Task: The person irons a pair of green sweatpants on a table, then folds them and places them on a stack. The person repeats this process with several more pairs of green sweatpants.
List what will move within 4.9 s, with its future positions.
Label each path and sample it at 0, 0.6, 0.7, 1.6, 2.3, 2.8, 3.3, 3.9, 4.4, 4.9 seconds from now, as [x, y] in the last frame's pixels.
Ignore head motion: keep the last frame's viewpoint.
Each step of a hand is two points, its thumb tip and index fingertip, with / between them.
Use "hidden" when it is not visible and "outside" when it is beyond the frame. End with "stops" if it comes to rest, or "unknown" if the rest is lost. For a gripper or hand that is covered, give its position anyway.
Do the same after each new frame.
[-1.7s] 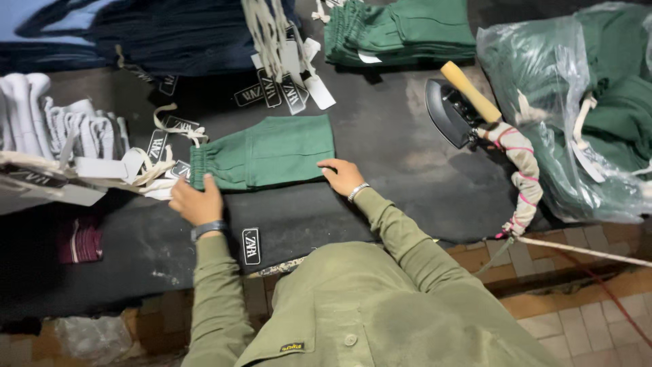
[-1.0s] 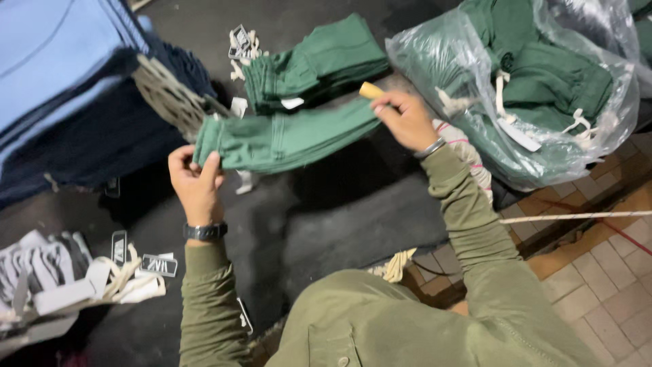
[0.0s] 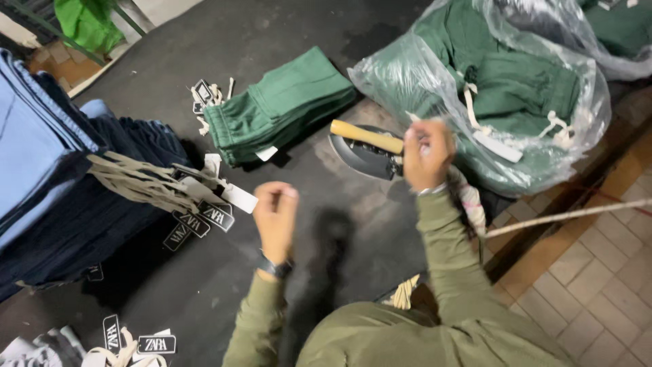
green sweatpants: [522, 92] [525, 87] [527, 89] [295, 243] [317, 232] [261, 241] [263, 276] [218, 277] [241, 269] [240, 272]
left hand: [292, 190]/[287, 188] outside outside outside outside [295, 326]/[341, 306] [208, 352]/[213, 326] [152, 336]/[145, 318] [240, 327]/[224, 325] [239, 307]/[230, 312]
right hand: [412, 129]/[416, 123] [467, 115]/[488, 74] [474, 106]/[490, 75] [338, 225]/[317, 227] [325, 274]/[311, 256] [326, 231]/[284, 223] [356, 237]/[361, 226] [316, 215]/[314, 212] [357, 216]/[364, 208] [305, 331]/[299, 317]

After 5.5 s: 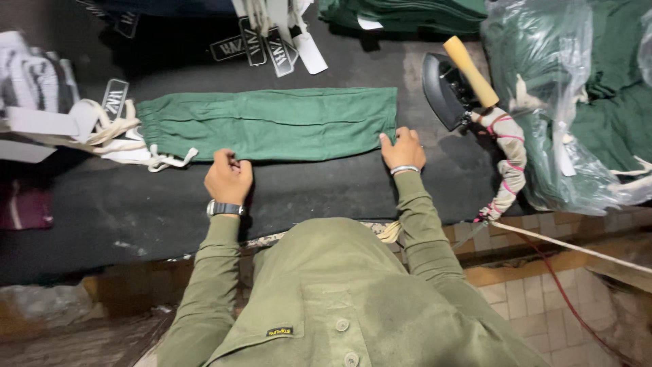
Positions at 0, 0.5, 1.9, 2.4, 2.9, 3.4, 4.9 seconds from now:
green sweatpants: [270, 124] [287, 134] [289, 117] [283, 117] [294, 112] [280, 113] [293, 115]
steam iron with wooden handle: [454, 86] [454, 86] [454, 86] [454, 86] [444, 81] [363, 86] [268, 95]
left hand: [241, 160]/[231, 154] [163, 108]/[160, 103] [354, 141]/[351, 89] [355, 130]/[353, 88] [190, 83]/[183, 78] [177, 82]/[160, 84] [186, 135]/[173, 132]
right hand: [383, 137]/[398, 136] [403, 93]/[413, 94] [422, 99]/[430, 98] [393, 106]/[406, 71] [453, 87]/[460, 74] [373, 96]/[388, 81] [289, 100]/[292, 86]

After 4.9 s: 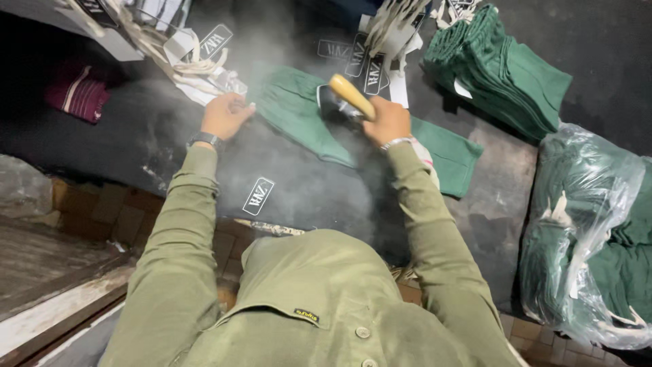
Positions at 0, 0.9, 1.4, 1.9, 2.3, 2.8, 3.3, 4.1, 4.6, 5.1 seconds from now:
green sweatpants: [351, 133] [340, 125] [356, 133] [358, 82] [354, 130] stops
steam iron with wooden handle: [346, 107] [455, 158] [516, 183] [516, 183] [516, 183] [516, 183] [516, 183] [496, 166] [456, 145] [388, 119]
left hand: [255, 104]/[244, 96] [215, 93]/[218, 86] [268, 81]/[274, 63] [219, 67]/[222, 62] [225, 110]/[224, 93] [236, 102]/[226, 93] [236, 103]/[230, 99] [246, 107]/[236, 98] [246, 107]/[235, 100] [253, 106]/[241, 93]
right hand: [362, 120]/[370, 110] [457, 164]/[477, 163] [483, 151]/[496, 134] [478, 167]/[482, 164] [460, 199]/[468, 191] [455, 187]/[462, 191] [422, 173]/[448, 151] [505, 173]/[518, 167] [458, 146]/[480, 144] [392, 121]/[401, 104]

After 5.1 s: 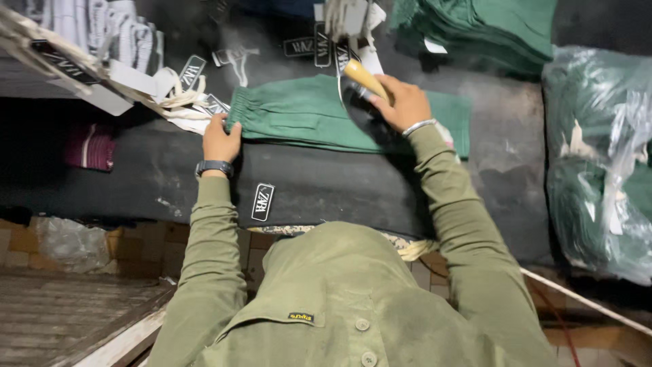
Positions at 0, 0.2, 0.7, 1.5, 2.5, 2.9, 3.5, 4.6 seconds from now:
green sweatpants: [341, 117] [344, 120] [349, 111] [337, 116] [327, 115] [330, 113] [298, 110] [300, 109]
steam iron with wooden handle: [365, 97] [340, 94] [287, 123] [459, 116] [512, 119] stops
left hand: [241, 121]/[227, 112] [240, 124]/[227, 110] [237, 115]/[223, 106] [219, 122]/[212, 121] [370, 166]/[379, 138] [394, 154]/[380, 97] [292, 134]/[279, 118] [245, 125]/[229, 112]
right hand: [370, 97]/[375, 78] [346, 89]/[352, 80] [291, 116]/[292, 103] [457, 126]/[492, 97] [447, 141]/[475, 140] [415, 122]/[438, 108] [356, 161]/[376, 127] [354, 136]/[361, 126]

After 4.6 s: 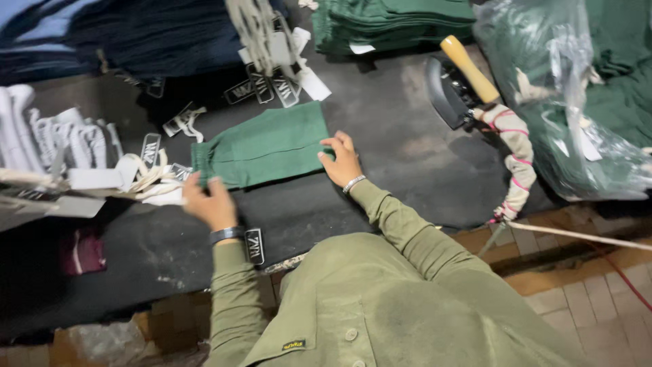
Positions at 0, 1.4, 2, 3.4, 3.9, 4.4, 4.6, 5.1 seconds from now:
green sweatpants: [263, 146] [290, 150] outside outside outside outside outside [340, 141]
left hand: [216, 180]/[197, 174] [219, 162]/[207, 158] outside [322, 24]/[312, 21] [325, 22]/[315, 19] [331, 4]/outside outside [345, 192]/[338, 156]
right hand: [321, 152]/[324, 140] [358, 163]/[353, 159] outside outside outside outside [477, 8]/[481, 9] [373, 185]/[372, 183]

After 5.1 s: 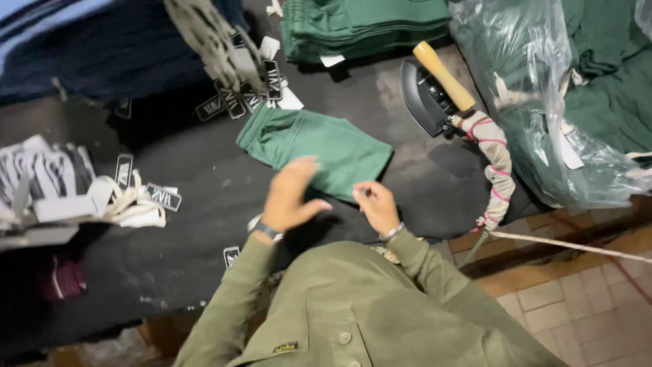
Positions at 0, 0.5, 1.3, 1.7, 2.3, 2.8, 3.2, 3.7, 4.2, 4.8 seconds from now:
green sweatpants: [318, 151] [387, 142] [330, 158] [341, 81] [354, 9] [342, 12] [342, 12] [342, 12] [342, 12] hidden
green sweatpants: [606, 114] [606, 114] [606, 114] [606, 114] [606, 114] [606, 114] [644, 102] outside [336, 197] [288, 207]
left hand: [323, 206]/[312, 170] [371, 196]/[387, 173] [278, 186]/[276, 187] [281, 114]/[273, 80] [310, 32]/outside [308, 156]/[298, 136] [304, 198]/[304, 192] [307, 194]/[304, 184] [287, 192]/[276, 173] [223, 200]/[213, 196]
right hand: [355, 194]/[354, 191] [369, 145]/[350, 141] [389, 149]/[404, 135] [427, 81]/[443, 66] outside [560, 47]/[564, 46] [581, 55]/[616, 34] outside [307, 234]/[308, 208] [362, 199]/[370, 188]

